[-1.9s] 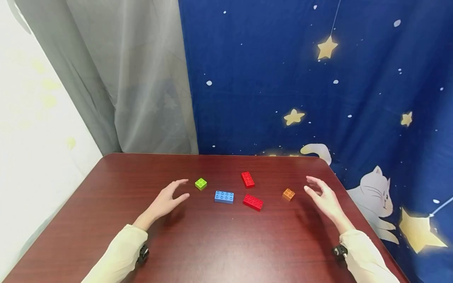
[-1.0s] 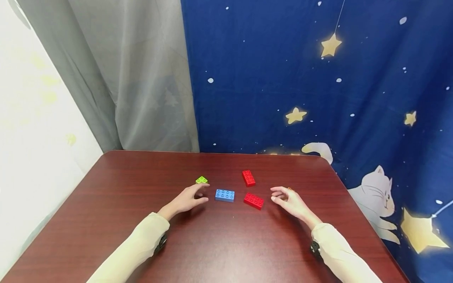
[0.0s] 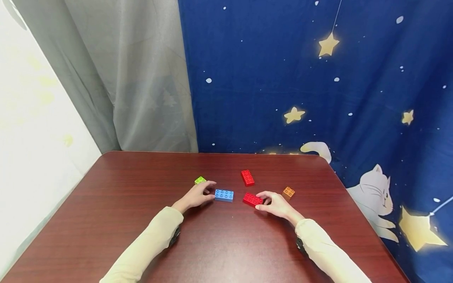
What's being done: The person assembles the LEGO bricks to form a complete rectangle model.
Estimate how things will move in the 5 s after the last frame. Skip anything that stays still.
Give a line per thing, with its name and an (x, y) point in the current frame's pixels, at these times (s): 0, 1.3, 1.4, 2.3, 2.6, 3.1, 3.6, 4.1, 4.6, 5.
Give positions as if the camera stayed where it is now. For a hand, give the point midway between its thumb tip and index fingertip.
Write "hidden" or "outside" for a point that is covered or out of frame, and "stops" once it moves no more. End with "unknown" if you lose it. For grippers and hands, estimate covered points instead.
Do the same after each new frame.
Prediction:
left hand: (211, 190) (214, 201) (214, 201) (217, 202) stops
right hand: (253, 203) (253, 200) (253, 200) (250, 200) (250, 200) (249, 201) (249, 201) (249, 201) (248, 190) (247, 184)

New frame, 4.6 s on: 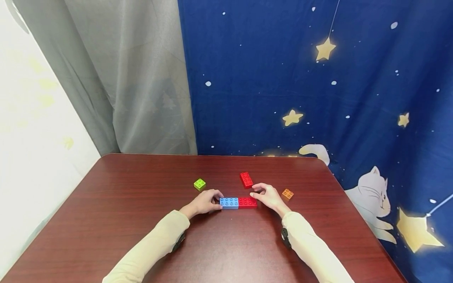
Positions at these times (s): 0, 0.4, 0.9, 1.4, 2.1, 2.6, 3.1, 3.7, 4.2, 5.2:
red rectangular LEGO brick: (246, 180) (246, 180) (246, 179) (246, 180) (246, 180) (247, 183) (251, 186) (253, 188) (251, 187) (245, 196)

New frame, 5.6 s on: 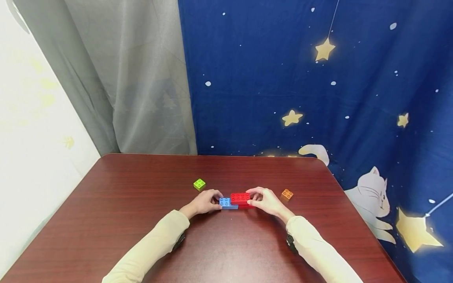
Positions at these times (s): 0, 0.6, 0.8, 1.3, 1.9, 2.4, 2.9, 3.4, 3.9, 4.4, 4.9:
left hand: (217, 204) (217, 204) (218, 204) (218, 203) (227, 200) stops

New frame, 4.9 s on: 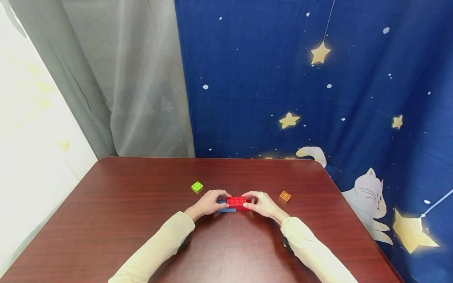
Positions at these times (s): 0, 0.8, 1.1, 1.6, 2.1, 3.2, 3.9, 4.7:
right hand: (239, 202) (238, 203) (238, 203) (238, 203) (238, 202) (238, 202) (238, 202) (256, 193)

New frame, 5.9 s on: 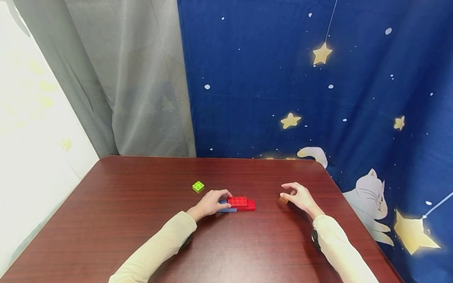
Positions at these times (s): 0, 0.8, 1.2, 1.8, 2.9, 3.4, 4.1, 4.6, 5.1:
orange square LEGO brick: (284, 199) (286, 196) (286, 197) (286, 199) (273, 204) (267, 205) (260, 205) (256, 203) (253, 202)
right hand: (278, 191) (279, 196) (280, 198) (281, 199) (269, 205) (263, 206) (256, 205) (252, 204) (248, 202)

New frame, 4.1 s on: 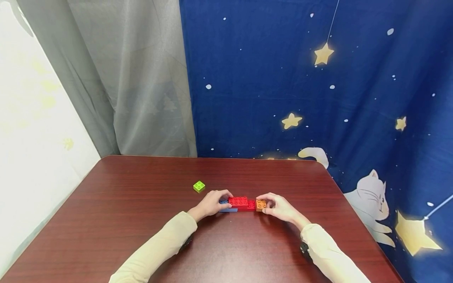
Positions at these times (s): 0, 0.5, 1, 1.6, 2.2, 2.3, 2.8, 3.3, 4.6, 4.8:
orange square LEGO brick: (261, 205) (257, 203) (254, 202) stops
right hand: (257, 205) (252, 204) (249, 202) (247, 202) stops

